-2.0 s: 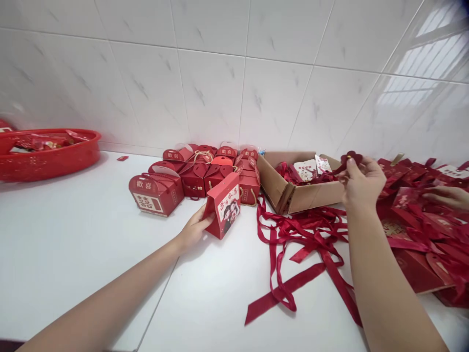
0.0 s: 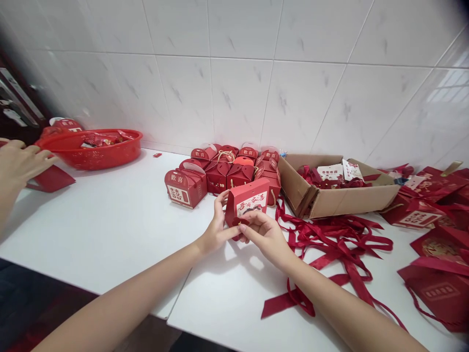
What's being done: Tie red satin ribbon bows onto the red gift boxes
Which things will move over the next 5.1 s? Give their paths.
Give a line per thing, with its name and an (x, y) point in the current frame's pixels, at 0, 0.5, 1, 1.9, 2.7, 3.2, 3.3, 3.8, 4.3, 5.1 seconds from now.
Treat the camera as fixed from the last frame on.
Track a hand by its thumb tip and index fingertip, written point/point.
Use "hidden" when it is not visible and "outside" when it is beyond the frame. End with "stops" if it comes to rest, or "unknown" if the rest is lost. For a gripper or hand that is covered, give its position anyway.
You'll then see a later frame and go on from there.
red gift box with cartoon couple picture: (248, 203) (248, 202) (248, 202) (248, 202) (248, 202) (248, 202) (248, 202) (248, 202) (248, 202) (247, 222)
short dark red handle strap: (243, 233) (237, 235) (236, 238) (238, 245) (239, 243) (239, 242) (239, 244) (240, 242) (241, 240) (255, 226)
right hand: (241, 226)/(242, 221) (240, 237)/(241, 228) (246, 227)/(249, 226) (247, 234)/(248, 229) (247, 233)/(247, 229) (246, 234)/(246, 230) (245, 234)/(245, 231) (245, 233)/(247, 232) (247, 228)/(249, 228) (261, 215)/(264, 217)

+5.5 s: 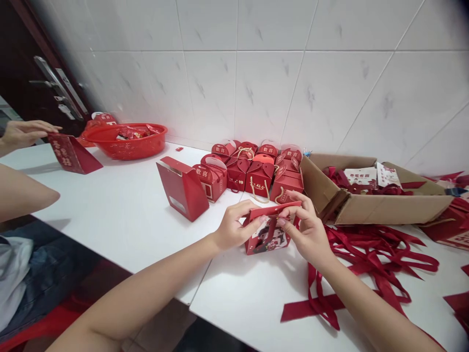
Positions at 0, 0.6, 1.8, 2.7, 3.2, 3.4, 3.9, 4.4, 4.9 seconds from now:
red gift box with cartoon couple picture: (269, 229) (268, 231) (272, 233) (261, 241) (287, 228) (293, 227) (313, 227) (323, 227) (338, 226)
short dark red handle strap: (271, 228) (275, 230) (274, 217) (261, 221) (312, 201) (324, 220) (316, 232) (323, 257) (336, 244)
left hand: (265, 218)/(263, 220) (262, 222)/(263, 223) (265, 221)/(252, 207) (265, 210)/(260, 201) (292, 178)/(321, 170) (308, 183)/(326, 184) (319, 217)/(324, 214) (317, 234)/(339, 241) (313, 223)/(344, 226)
right hand: (280, 218)/(281, 220) (283, 220)/(280, 223) (285, 216)/(287, 218) (279, 238)/(272, 236) (313, 233)/(309, 232) (327, 246)/(315, 250) (342, 228)/(342, 264) (351, 241)/(342, 271) (353, 233)/(364, 222)

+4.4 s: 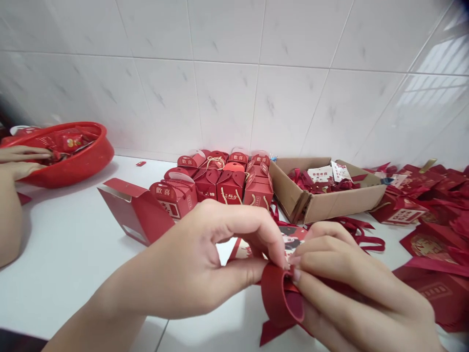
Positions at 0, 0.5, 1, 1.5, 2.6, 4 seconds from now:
red gift box with cartoon couple picture: (278, 252) (291, 250) (300, 260) (300, 264) (282, 245) (275, 251)
short dark red handle strap: (277, 293) (288, 275) (284, 287) (284, 288) (283, 265) (275, 215)
left hand: (271, 265)/(288, 274) (267, 251)/(291, 256) (265, 252)/(293, 250) (271, 260)/(267, 238) (264, 248)/(288, 222) (273, 214)/(277, 212)
right hand: (304, 265)/(297, 303) (305, 254)/(308, 247) (307, 263)/(298, 255) (310, 267)/(295, 255) (303, 252)/(289, 254) (282, 227)/(275, 221)

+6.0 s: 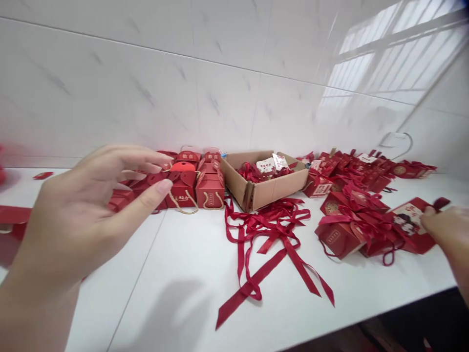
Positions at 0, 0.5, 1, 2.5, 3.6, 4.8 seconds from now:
red gift box with clear window: (12, 233) (12, 233) (69, 287) (191, 231) (202, 215) (186, 238)

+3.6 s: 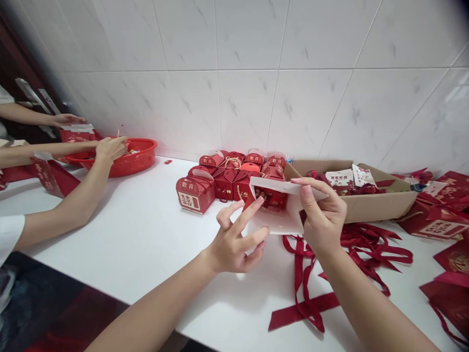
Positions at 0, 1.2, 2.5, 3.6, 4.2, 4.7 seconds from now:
red gift box with clear window: (282, 207) (259, 223) (260, 219) (263, 235) stops
white illustrated wedding card: (363, 176) (363, 176) hidden (265, 227) stops
left hand: (256, 243)/(266, 235) (246, 209)/(248, 201) (248, 204)/(246, 202) (252, 214)/(256, 203) (258, 216)/(256, 202) (260, 217)/(257, 200)
right hand: (304, 188)/(293, 185) (273, 207)/(268, 200) unknown

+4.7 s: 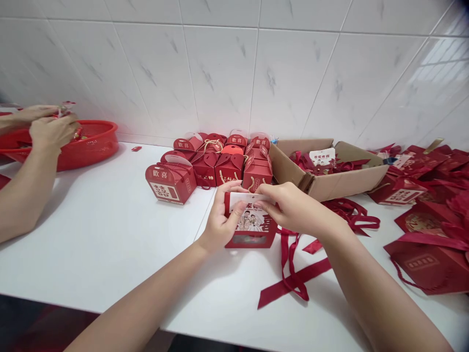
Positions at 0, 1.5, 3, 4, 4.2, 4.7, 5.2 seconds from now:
red gift box with clear window: (251, 223) (252, 219) (251, 221) (251, 225) (250, 226) (250, 226) (240, 218)
white illustrated wedding card: (251, 215) (256, 212) (255, 212) (251, 217) (249, 219) (249, 219) (238, 210)
open brown cardboard box: (326, 172) (323, 172) (336, 172) (334, 173) (332, 174) (328, 174) (320, 175)
short dark red handle strap: hidden hidden hidden hidden (342, 170) (334, 177) (316, 192)
left hand: (243, 204)/(239, 185) (247, 203)/(236, 200) (244, 202)/(236, 202) (243, 205)/(235, 204) (244, 206)/(235, 205) (244, 208)/(235, 206) (234, 200)/(226, 202)
right hand: (262, 202)/(271, 208) (332, 157)/(327, 167) (336, 194)/(331, 174) (333, 177)/(335, 177) (328, 174)/(338, 172) unknown

